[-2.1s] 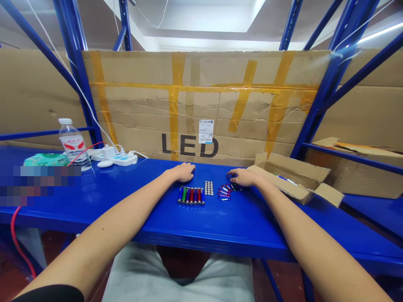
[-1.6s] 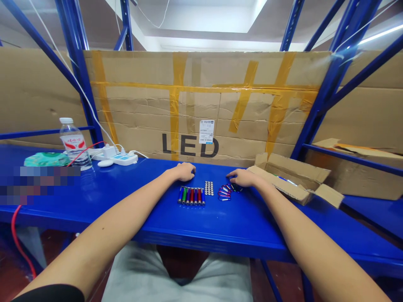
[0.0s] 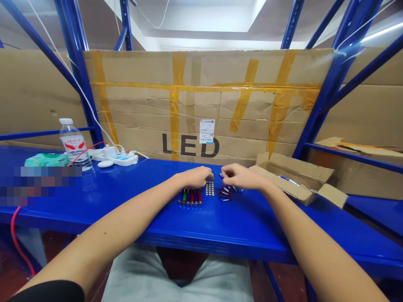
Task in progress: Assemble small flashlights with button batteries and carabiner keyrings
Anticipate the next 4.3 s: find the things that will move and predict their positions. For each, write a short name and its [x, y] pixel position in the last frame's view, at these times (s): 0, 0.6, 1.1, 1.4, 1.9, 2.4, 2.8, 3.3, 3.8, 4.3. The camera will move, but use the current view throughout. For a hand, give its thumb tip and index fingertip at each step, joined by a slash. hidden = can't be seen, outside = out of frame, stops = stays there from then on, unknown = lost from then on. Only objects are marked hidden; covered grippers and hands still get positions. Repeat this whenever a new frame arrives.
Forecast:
blue flashlight body: [222, 176] [224, 174] [223, 171] [221, 171] [218, 169] [219, 170] [220, 171] [219, 174] [222, 170] [223, 169]
left hand: [202, 180]/[213, 183] [202, 180]/[213, 183] [204, 175]/[207, 174] [203, 178]/[203, 179] [212, 167]/[215, 167] [209, 168]/[213, 168] [204, 179]/[207, 180] [205, 179]/[206, 180] [205, 177]/[205, 179] [212, 172]/[220, 168]
right hand: [226, 182]/[230, 180] [226, 179]/[230, 179] [224, 173]/[220, 166] [221, 175]/[220, 170] [220, 175]/[215, 173] [221, 174]/[215, 172] [221, 175]/[215, 173] [218, 178]/[216, 176] [219, 170]/[218, 168] [223, 172]/[216, 170]

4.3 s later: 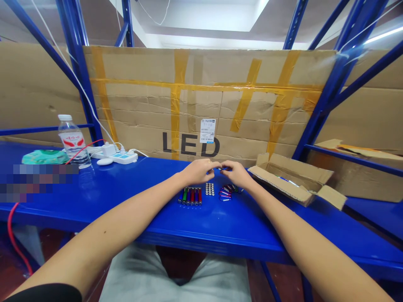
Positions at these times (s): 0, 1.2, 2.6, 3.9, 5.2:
left hand: [213, 171]/[221, 168] [219, 177]/[229, 171] [208, 179]/[211, 181] [196, 178]/[197, 179] [215, 167]/[215, 169]

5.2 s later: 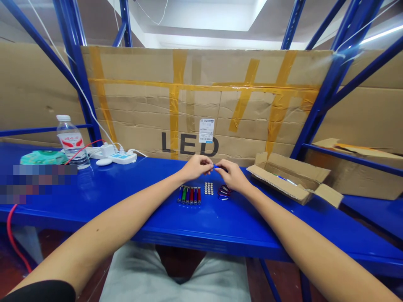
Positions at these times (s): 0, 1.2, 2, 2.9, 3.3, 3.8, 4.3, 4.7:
left hand: [214, 167]/[213, 169] [213, 167]/[214, 170] [218, 169]/[221, 171] [219, 169]/[222, 170] [218, 168]/[219, 170] [217, 167]/[218, 169] [217, 167]/[218, 169] [218, 168]/[221, 170]
right hand: [216, 168]/[215, 172] [217, 171]/[218, 168] [220, 171]/[226, 173] [222, 176]/[225, 167] [216, 172]/[224, 168] [216, 171]/[223, 166] [217, 168]/[220, 170] [218, 169]/[222, 176]

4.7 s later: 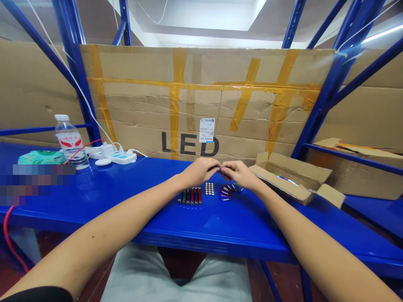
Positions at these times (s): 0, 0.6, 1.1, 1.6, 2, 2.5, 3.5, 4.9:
blue flashlight body: [222, 169] [223, 168] [222, 168] [222, 168] [222, 167] [218, 171] [227, 170] [218, 176]
silver flashlight end cap: [219, 168] [219, 166] [218, 166] [217, 166] [216, 165] [206, 202] stops
left hand: [219, 169]/[222, 170] [218, 167]/[220, 169] [217, 166]/[220, 168] [216, 167]/[218, 168] [218, 170]/[219, 164] [206, 162]/[206, 165] [194, 175]/[190, 175] [191, 178]/[195, 179]
right hand: [219, 169]/[223, 176] [219, 170]/[224, 169] [219, 171]/[221, 169] [219, 170]/[221, 169] [219, 169]/[220, 168] [213, 165]/[215, 166] [224, 170]/[224, 167] [222, 179]/[216, 181]

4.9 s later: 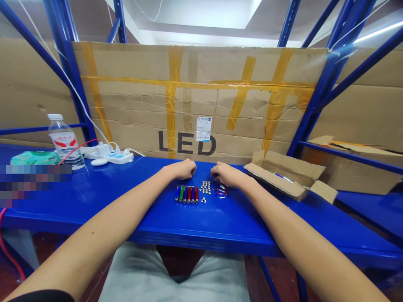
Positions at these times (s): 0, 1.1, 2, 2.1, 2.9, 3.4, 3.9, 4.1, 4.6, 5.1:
blue flashlight body: [215, 174] [221, 172] [226, 167] [226, 166] [226, 167] [226, 168] [226, 167] [222, 170] [220, 176] [219, 179]
left hand: [188, 177]/[192, 178] [194, 170]/[196, 172] [204, 204]/[204, 202] [205, 199]/[206, 198] [196, 181]/[199, 185] [196, 184]/[200, 188] [198, 180]/[202, 183] [200, 181]/[201, 183] [200, 188]/[200, 187] [199, 188]/[201, 189]
right hand: [219, 177]/[213, 179] [220, 177]/[218, 175] [222, 173]/[222, 172] [223, 171]/[223, 170] [224, 169]/[222, 169] [223, 170]/[222, 169] [224, 169]/[221, 169] [225, 171]/[217, 174] [219, 183]/[215, 185] [217, 187]/[214, 188]

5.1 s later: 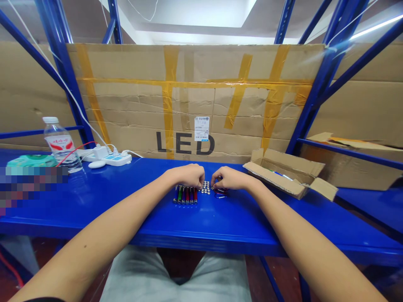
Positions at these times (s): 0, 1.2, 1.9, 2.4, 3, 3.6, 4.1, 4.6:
blue flashlight body: [218, 179] [221, 173] [220, 172] [219, 174] [229, 170] [226, 170] [227, 157] [230, 162]
left hand: [198, 188]/[199, 189] [199, 193]/[198, 189] [208, 178]/[208, 177] [203, 192]/[199, 186] [192, 173]/[190, 171] [209, 160]/[211, 160] [275, 162]/[279, 162] [298, 182]/[303, 184]
right hand: [216, 187]/[213, 188] [220, 177]/[219, 178] [217, 179]/[215, 180] [215, 181]/[214, 180] [223, 168]/[217, 164] [220, 159]/[220, 163] [222, 158]/[227, 164] [223, 157]/[226, 164]

